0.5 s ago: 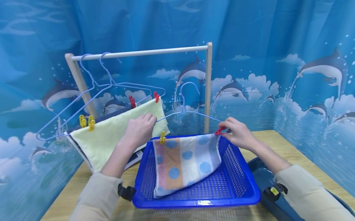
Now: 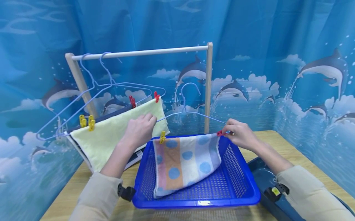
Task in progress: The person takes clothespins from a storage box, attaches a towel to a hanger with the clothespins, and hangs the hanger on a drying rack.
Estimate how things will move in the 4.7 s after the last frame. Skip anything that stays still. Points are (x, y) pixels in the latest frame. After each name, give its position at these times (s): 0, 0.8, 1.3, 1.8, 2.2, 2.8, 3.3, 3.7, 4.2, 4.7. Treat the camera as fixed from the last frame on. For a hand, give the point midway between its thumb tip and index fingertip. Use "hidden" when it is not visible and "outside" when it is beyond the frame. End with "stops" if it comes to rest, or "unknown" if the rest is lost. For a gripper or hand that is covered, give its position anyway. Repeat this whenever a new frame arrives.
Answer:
light blue wire hanger: (185, 112) (185, 111) (185, 111) (183, 107) (177, 105) (163, 95) (143, 85) (127, 77) (111, 79) (96, 83)
striped polka-dot towel: (185, 162) (186, 160) (186, 161) (186, 159) (186, 158) (177, 152) (164, 141) (156, 135) (143, 135) (133, 141)
red clothespin: (221, 133) (220, 131) (219, 132) (220, 129) (220, 126) (208, 115) (192, 103) (181, 92) (170, 94) (160, 99)
yellow clothespin: (163, 138) (163, 133) (162, 132) (162, 132) (160, 132) (147, 128) (130, 122) (118, 118) (102, 120) (90, 124)
left hand: (152, 125) (153, 122) (150, 121) (149, 121) (146, 120) (130, 113) (108, 108) (91, 104) (73, 107) (60, 109)
right hand: (224, 135) (222, 133) (221, 134) (222, 132) (222, 127) (227, 117) (216, 117) (208, 113) stops

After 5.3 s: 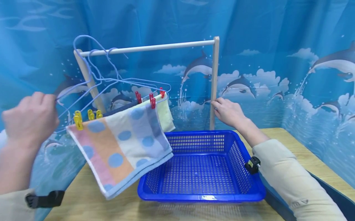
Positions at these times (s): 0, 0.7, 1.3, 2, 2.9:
light blue wire hanger: (92, 80) (84, 90) (102, 84) (108, 79) (140, 70)
striped polka-dot towel: (122, 146) (104, 150) (118, 142) (126, 133) (155, 121)
red clothespin: (153, 101) (140, 113) (152, 104) (155, 94) (181, 86)
yellow clothespin: (79, 122) (64, 130) (86, 123) (98, 118) (129, 107)
left hand: (45, 107) (33, 116) (58, 112) (74, 107) (110, 91)

